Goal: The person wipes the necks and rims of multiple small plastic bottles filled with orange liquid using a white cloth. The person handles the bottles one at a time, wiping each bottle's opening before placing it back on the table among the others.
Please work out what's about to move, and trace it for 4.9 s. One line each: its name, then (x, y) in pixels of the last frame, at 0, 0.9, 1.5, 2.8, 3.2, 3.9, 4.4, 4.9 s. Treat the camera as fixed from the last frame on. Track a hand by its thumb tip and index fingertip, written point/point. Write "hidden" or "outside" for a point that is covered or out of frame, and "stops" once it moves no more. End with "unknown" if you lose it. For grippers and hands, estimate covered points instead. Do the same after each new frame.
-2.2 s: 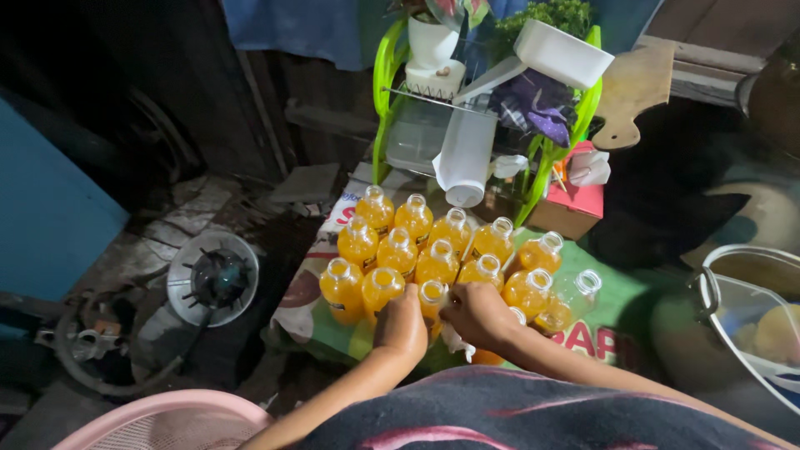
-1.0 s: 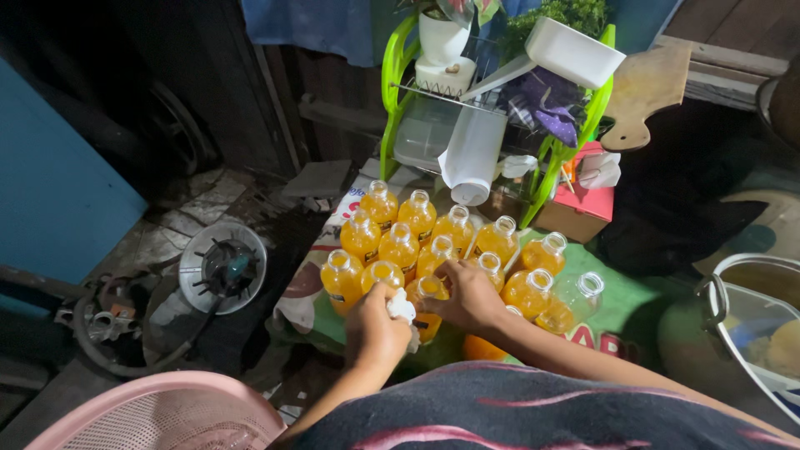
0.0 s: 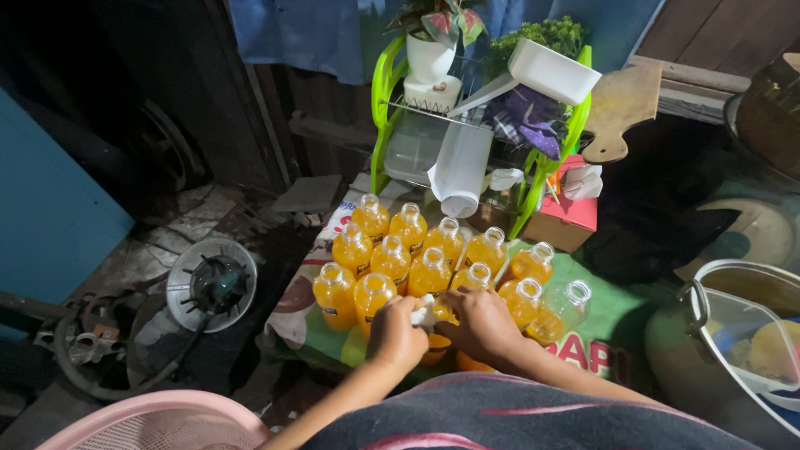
white cloth: (424, 314) (429, 344) (428, 332) (542, 304) (538, 308) (538, 311) (448, 264) (335, 288)
small bottle of orange liquid: (436, 333) (432, 316) (441, 305) (430, 319) stops
left hand: (418, 322)/(420, 307) (431, 353)/(431, 343) (428, 333)/(428, 316) (525, 299)/(524, 283) (524, 299)/(523, 281) (540, 283)/(528, 272) (450, 264)/(445, 243) (337, 294)/(333, 278)
right hand: (437, 328)/(443, 299) (436, 321)/(439, 293) (434, 299)/(438, 273) (541, 323)/(544, 320) (539, 321)/(539, 317) (547, 290)/(537, 290) (470, 260)/(462, 262) (390, 286)/(383, 254)

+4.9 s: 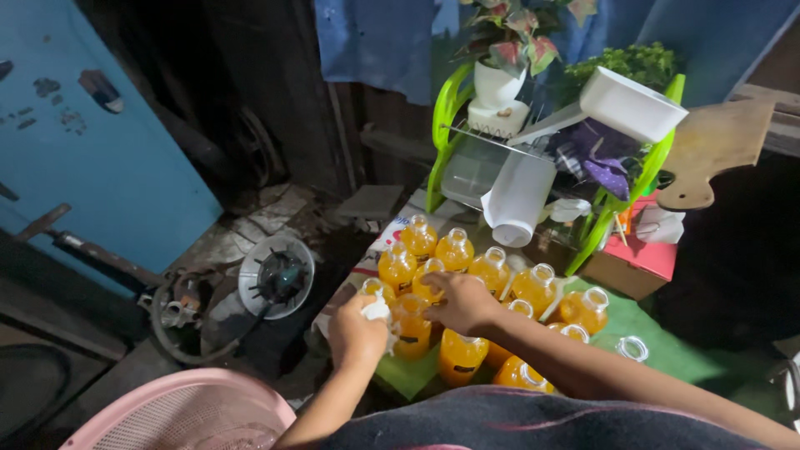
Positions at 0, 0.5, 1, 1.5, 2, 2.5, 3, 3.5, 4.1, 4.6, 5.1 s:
white cloth: (376, 309) (397, 315) (396, 335) (434, 286) (583, 300) (554, 329) (403, 352) (271, 420) (353, 423) (334, 425) (284, 370)
pink plastic basket with empty bottles: (181, 415) (181, 415) (181, 415) (181, 415) (181, 415) (181, 415) (181, 415) (181, 415) outside outside outside
left hand: (377, 315)/(376, 298) (394, 316)/(395, 300) (387, 327)/(385, 316) (433, 303)/(427, 280) (518, 333)/(504, 302) (493, 356)/(455, 288) (310, 391)/(228, 361) outside outside outside outside
right hand: (429, 316)/(427, 281) (421, 313)/(417, 290) (415, 315)/(415, 290) (458, 283)/(441, 285) (578, 304)/(566, 290) (565, 344)/(540, 298) (426, 349)/(376, 292) (299, 411)/(230, 374) (312, 417)/(332, 407) (297, 430)/(316, 397) (224, 352)/(257, 343)

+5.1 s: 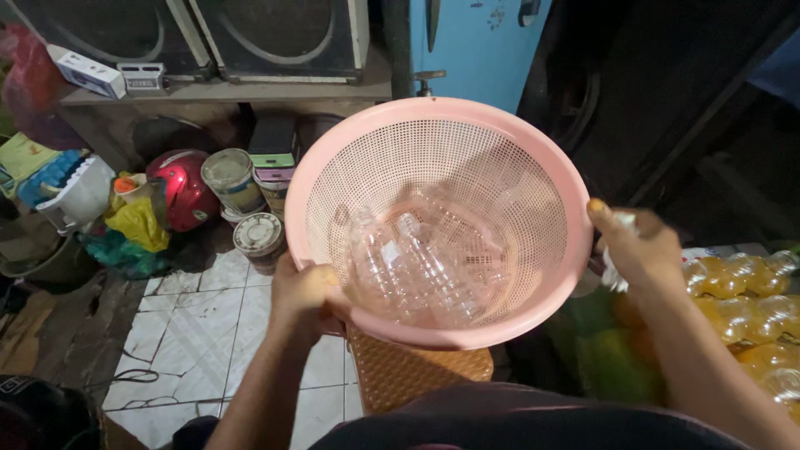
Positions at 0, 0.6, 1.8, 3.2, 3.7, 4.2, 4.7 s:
white cloth: (615, 256) (602, 284) (495, 325) (717, 341) outside outside (791, 335)
pink plastic basket with empty bottles: (439, 222) (446, 231) (366, 289) (397, 265) (397, 265) hidden hidden
left hand: (330, 274)/(332, 258) (332, 267)/(334, 248) (279, 347)/(280, 339) (537, 222)/(538, 202) (708, 296)/(710, 274) (689, 286)/(706, 265) (684, 287)/(697, 284)
right hand: (594, 208)/(606, 224) (577, 247)/(570, 246) (464, 292)/(469, 306) (733, 337)/(736, 314) outside outside (755, 326)/(778, 325)

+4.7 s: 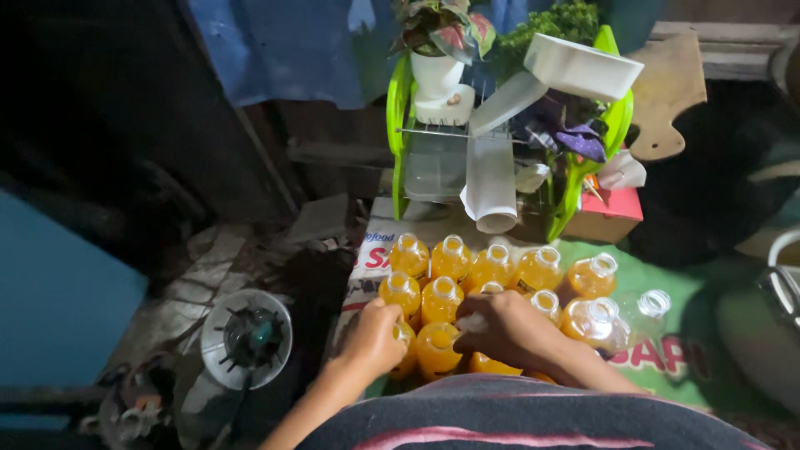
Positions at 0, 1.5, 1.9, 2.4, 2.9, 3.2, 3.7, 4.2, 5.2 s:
white cloth: (472, 323) (448, 352) (457, 345) (517, 318) (504, 308) (481, 308) (405, 328) (416, 319) (407, 314)
small bottle of orange liquid: (401, 350) (389, 357) (391, 355) (390, 354) (388, 355) (382, 356) (370, 341) (371, 332) (375, 332)
left hand: (398, 336)/(399, 322) (383, 352)/(388, 335) (383, 355)/(388, 333) (386, 365)/(386, 331) (389, 363)/(384, 330) (383, 353)/(378, 332) (384, 318)/(370, 301) (380, 306)/(365, 287) (385, 308)/(374, 286)
right hand: (459, 347)/(460, 318) (439, 368)/(446, 332) (440, 366)/(454, 325) (488, 296)/(503, 294) (509, 303)/(505, 297) (487, 304)/(491, 280) (403, 314)/(407, 302) (417, 305)/(412, 307) (399, 298)/(391, 281)

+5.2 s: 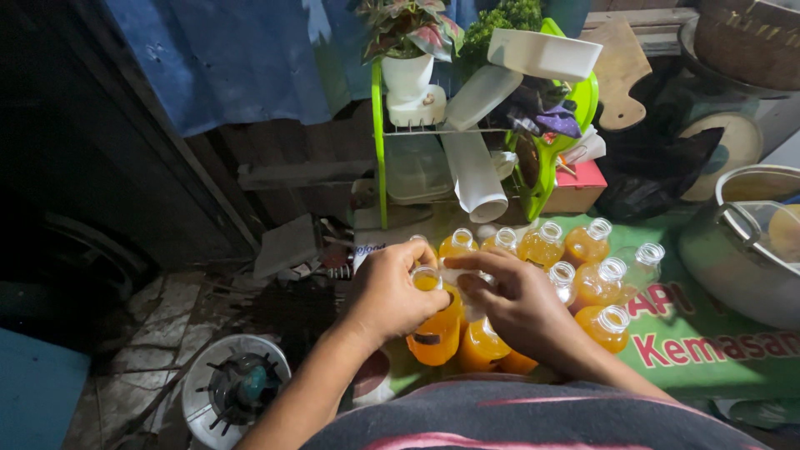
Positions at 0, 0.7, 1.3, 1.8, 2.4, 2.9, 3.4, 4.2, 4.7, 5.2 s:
white cloth: (470, 294) hidden hidden hidden (482, 207) (498, 232) (516, 239) (502, 226) (479, 329) (469, 325)
small bottle of orange liquid: (432, 321) (459, 307) (469, 288) (455, 237) (446, 240) (455, 247) (462, 242) (462, 233) (468, 222) (474, 228)
left hand: (447, 293)/(429, 275) (480, 287)/(480, 253) (502, 273)/(487, 219) (490, 280)/(443, 215) (482, 277)/(440, 213) (491, 286)/(449, 219) (490, 283)/(450, 219) (493, 275)/(453, 206) (500, 270)/(462, 195) (505, 280)/(450, 193)
right hand: (461, 280)/(444, 267) (448, 284)/(430, 288) (453, 269)/(422, 278) (460, 258)/(434, 253) (466, 221)/(453, 188) (452, 256)/(469, 199) (463, 258)/(506, 203) (516, 228)/(491, 210) (467, 278)/(443, 295) (482, 260)/(449, 256)

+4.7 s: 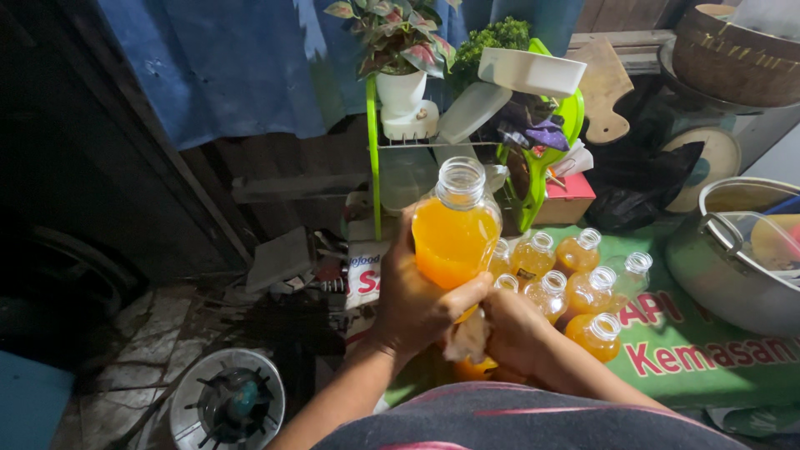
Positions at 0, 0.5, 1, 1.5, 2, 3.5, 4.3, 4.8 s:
white cloth: (468, 337) (458, 334) (455, 336) (485, 284) hidden hidden (475, 235) (477, 263)
small bottle of orange liquid: (455, 231) (461, 237) (447, 243) (433, 246) (450, 252) (442, 235) (422, 254) (435, 253)
left hand: (486, 278)/(449, 205) (491, 287)/(438, 204) (493, 275)/(435, 212) (471, 276)/(425, 218) (484, 289)/(446, 213) (504, 277)/(416, 201) (453, 293)/(416, 221) (460, 292)/(423, 207)
right hand: (455, 287)/(432, 304) (470, 270)/(438, 266) (469, 264)/(435, 259) (476, 255)/(468, 252) (485, 247)/(462, 242) (467, 265)/(431, 266) (500, 220)/(463, 214) (465, 299)/(452, 275)

